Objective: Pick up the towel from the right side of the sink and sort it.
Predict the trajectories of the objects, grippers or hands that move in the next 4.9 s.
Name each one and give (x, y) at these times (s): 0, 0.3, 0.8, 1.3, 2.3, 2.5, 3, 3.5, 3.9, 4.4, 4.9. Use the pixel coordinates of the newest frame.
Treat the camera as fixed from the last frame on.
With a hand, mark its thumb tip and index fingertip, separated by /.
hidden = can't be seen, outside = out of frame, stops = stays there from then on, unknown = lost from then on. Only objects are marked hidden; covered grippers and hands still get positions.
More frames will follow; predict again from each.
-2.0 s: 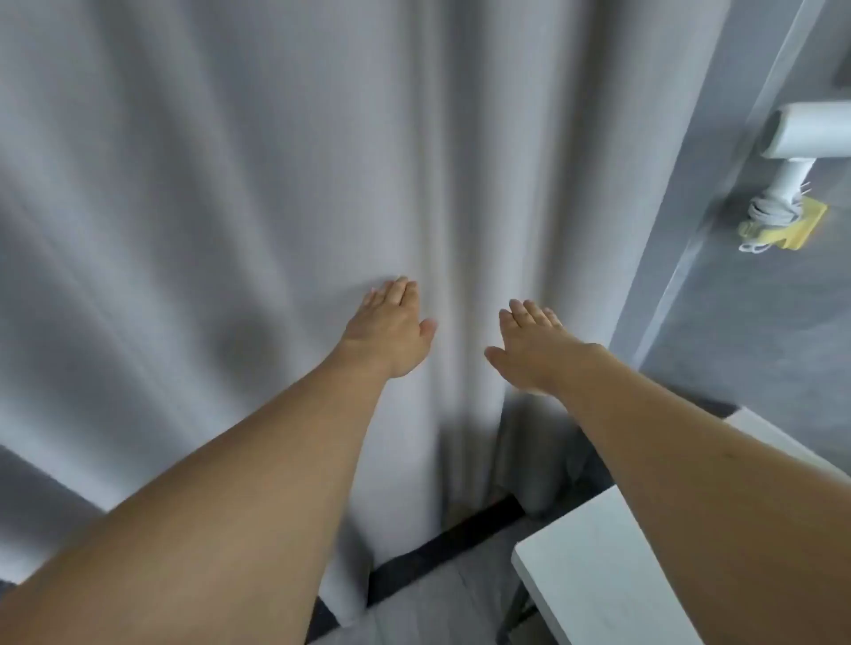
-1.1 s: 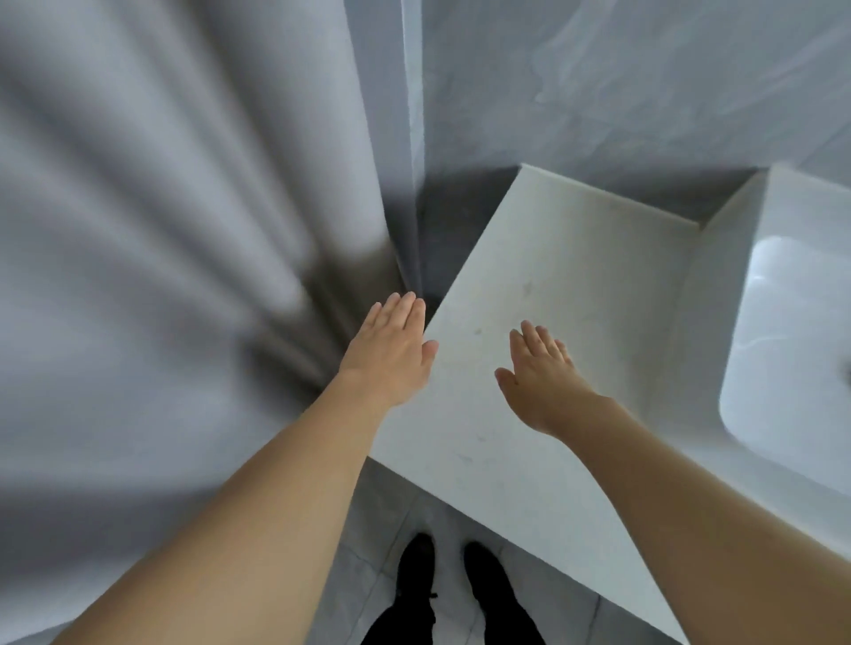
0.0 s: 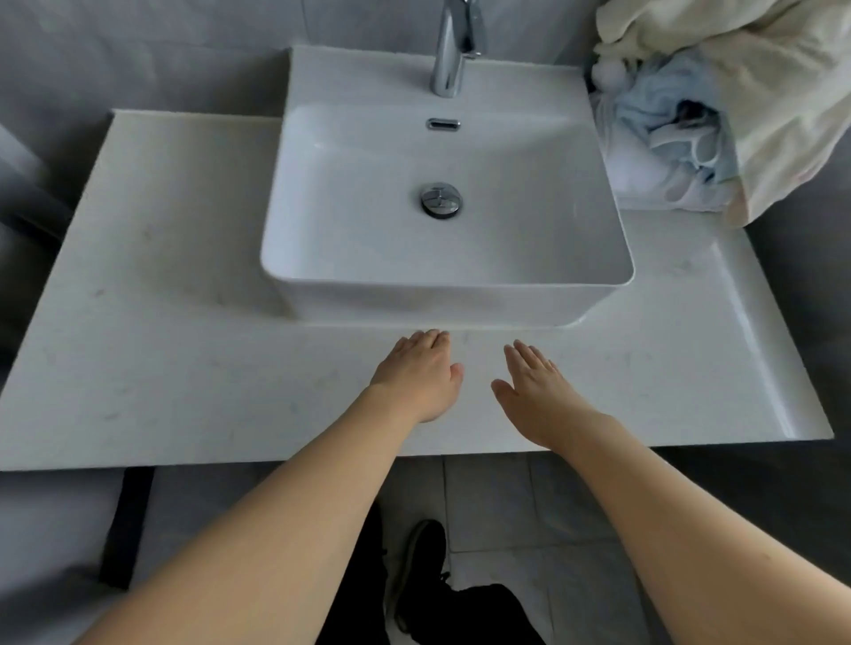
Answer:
cream towel with red print: (778, 80) (778, 80) (778, 80) (778, 80) (781, 41) (790, 44) (814, 54) (834, 40) (793, 80) (797, 96) (805, 106)
left hand: (456, 357)/(444, 322) (580, 338)/(561, 308) (724, 254)/(696, 237) (774, 95)/(750, 73) outside outside outside outside (791, 23)/(794, 26) (771, 89)/(757, 89) (773, 127)/(744, 125)
right hand: (498, 375)/(510, 339) (623, 357)/(629, 323) (727, 289)/(727, 260) (850, 86)/(849, 54) outside outside outside outside outside outside outside

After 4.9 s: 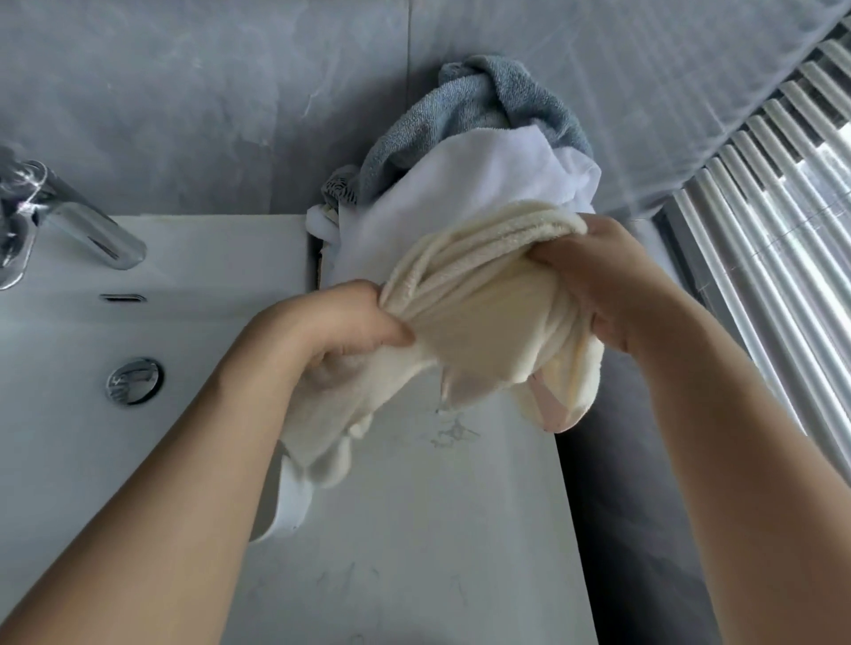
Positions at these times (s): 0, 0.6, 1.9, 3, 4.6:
cream towel with red print: (465, 313) (451, 375) (435, 427) stops
small white towel: (459, 180) (459, 180) (459, 180) (431, 190) (441, 173)
left hand: (417, 346)/(407, 330) (415, 322)/(454, 310) (414, 341)/(396, 289) (406, 202)/(416, 192) (390, 166)/(390, 138)
right hand: (529, 252)/(514, 253) (513, 435)/(514, 405) (512, 334)/(512, 304) (508, 215)/(534, 161) (510, 229)/(528, 208)

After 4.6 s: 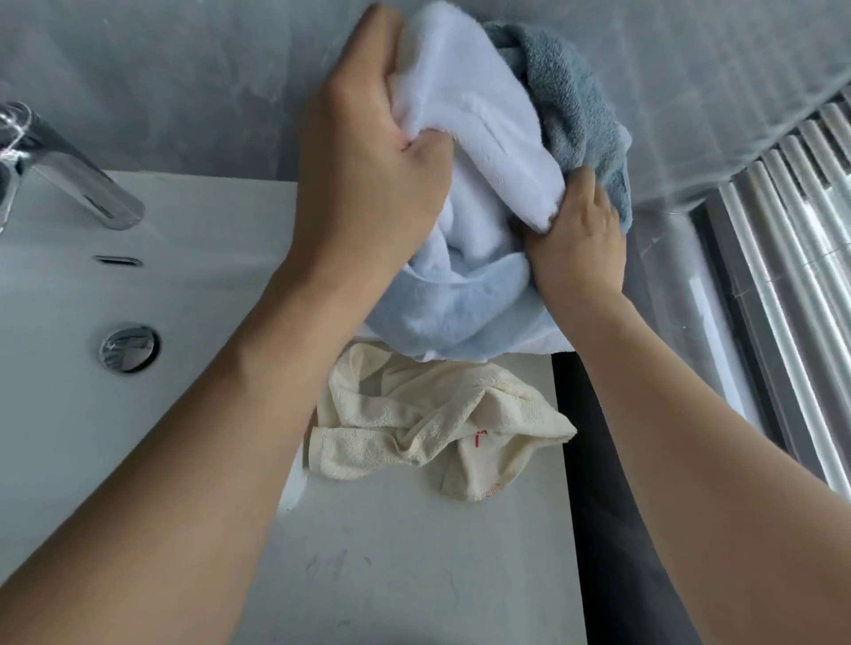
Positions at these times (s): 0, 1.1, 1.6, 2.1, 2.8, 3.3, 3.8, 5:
small white towel: (472, 146) (407, 144) (513, 223) (548, 14) (378, 137) (361, 168) (302, 226) (468, 596)
light blue striped towel: (459, 306) (459, 306) (466, 348) (418, 223) (412, 321) stops
right hand: (539, 215)/(562, 193) (504, 239)/(513, 233) (510, 220)/(545, 209) (542, 73)/(541, 66) (508, 202)/(518, 159) (493, 197)/(524, 161) (501, 159)/(510, 141) (511, 348)/(509, 316)

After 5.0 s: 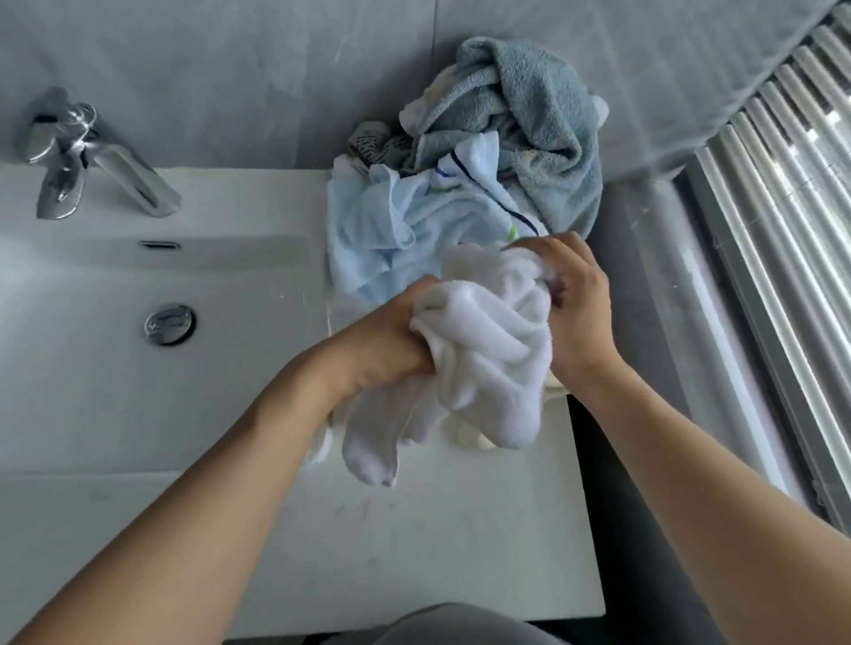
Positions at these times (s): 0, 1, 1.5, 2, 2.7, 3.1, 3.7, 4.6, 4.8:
small white towel: (472, 352) (439, 432) (432, 489) stops
light blue striped towel: (419, 219) (419, 219) (434, 183) (408, 223) (449, 401) (459, 362) (438, 392) (464, 374) (464, 374)
grey-blue terry towel: (525, 120) (525, 120) (525, 120) (525, 120) (525, 120) (525, 120) (525, 120) (508, 142) (517, 136)
left hand: (482, 347)/(476, 326) (386, 346)/(381, 346) (421, 251)/(395, 207) (396, 256)/(390, 237) (428, 441)/(417, 428) (402, 378)/(398, 357) (442, 469)/(423, 385) (441, 237)/(453, 201) (477, 207)/(492, 157)
right hand: (508, 281)/(504, 247) (466, 392)/(486, 346) (472, 227)/(487, 147) (445, 268)/(446, 202) (524, 372)/(491, 359) (526, 349)/(501, 322) (477, 391)/(496, 358) (535, 243)/(567, 186) (548, 214)/(589, 150)

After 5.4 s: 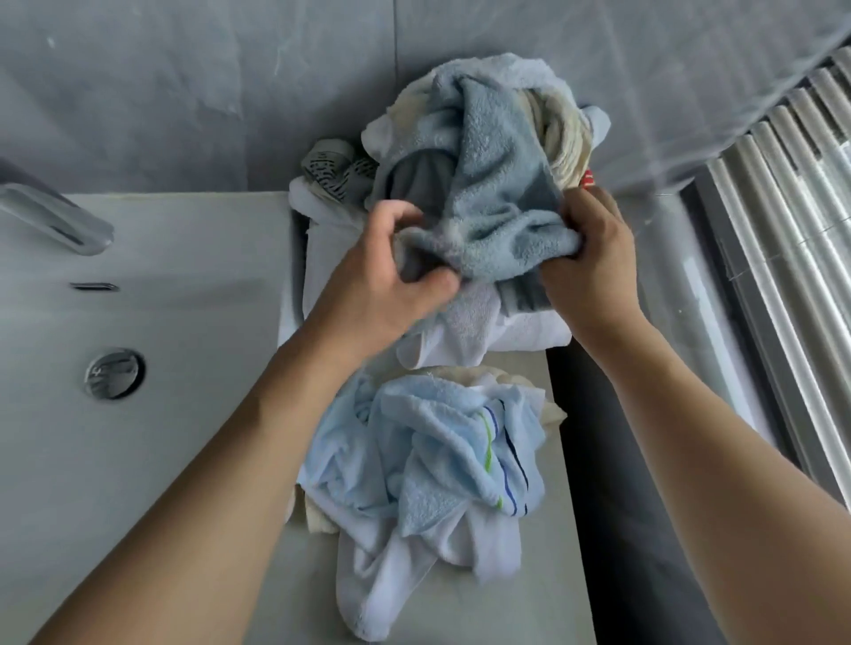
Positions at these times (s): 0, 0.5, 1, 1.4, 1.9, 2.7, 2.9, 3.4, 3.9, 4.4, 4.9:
grey-blue terry towel: (485, 193) (428, 261) (419, 280) (371, 301) (334, 447) (422, 468) (433, 480) (427, 503) stops
twisted beige towel with red print: (556, 133) (556, 133) (556, 133) (556, 133) (556, 133) (556, 133) (556, 133) (556, 133) (525, 124) (507, 138) (511, 255)
left hand: (462, 264)/(425, 218) (401, 263)/(411, 253) (418, 329)/(394, 261) (357, 350)/(359, 335) (312, 484)/(359, 444) (438, 469)/(420, 398) (388, 456)/(404, 388) (467, 200)/(474, 159) (443, 165)/(448, 117) (437, 163)/(404, 136) (447, 248)/(458, 178)
right hand: (546, 246)/(558, 244) (492, 283)/(488, 275) (484, 293)/(476, 202) (451, 301)/(453, 271) (423, 329)/(401, 320) (462, 487)/(476, 404) (520, 434)/(482, 370) (550, 213)/(591, 163) (555, 194)/(564, 179) (560, 204)/(563, 167) (544, 261)/(569, 215)

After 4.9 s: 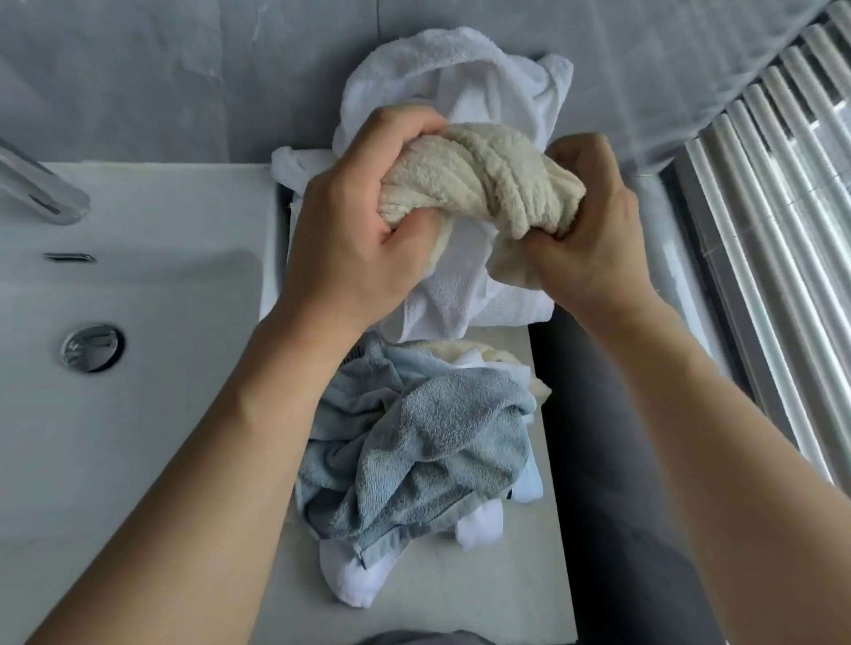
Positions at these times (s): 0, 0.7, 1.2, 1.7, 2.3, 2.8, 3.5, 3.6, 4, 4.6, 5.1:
twisted beige towel with red print: (479, 180) (426, 423) stops
large white towel: (459, 93) (459, 93) (459, 93) (474, 108) (470, 138) (457, 195) (444, 203) (441, 192) (453, 192) (418, 185) (419, 260)
left hand: (424, 199)/(435, 129) (399, 467)/(388, 389) (401, 317)/(412, 267) (464, 154)/(459, 118) (446, 209)/(421, 161) (438, 300)/(429, 243) (357, 213)/(345, 217) (365, 181)/(366, 188) (404, 198)/(384, 167) (354, 112)/(362, 105) (431, 292)/(400, 258)
right hand: (521, 221)/(545, 175) (461, 438)/(457, 375) (490, 306)/(497, 261) (511, 181)/(536, 131) (545, 114)/(539, 135) (514, 224)/(523, 206) (496, 210)/(503, 178) (493, 218)/(489, 196) (544, 182)/(538, 176) (448, 219)/(465, 181) (485, 216)/(484, 213)

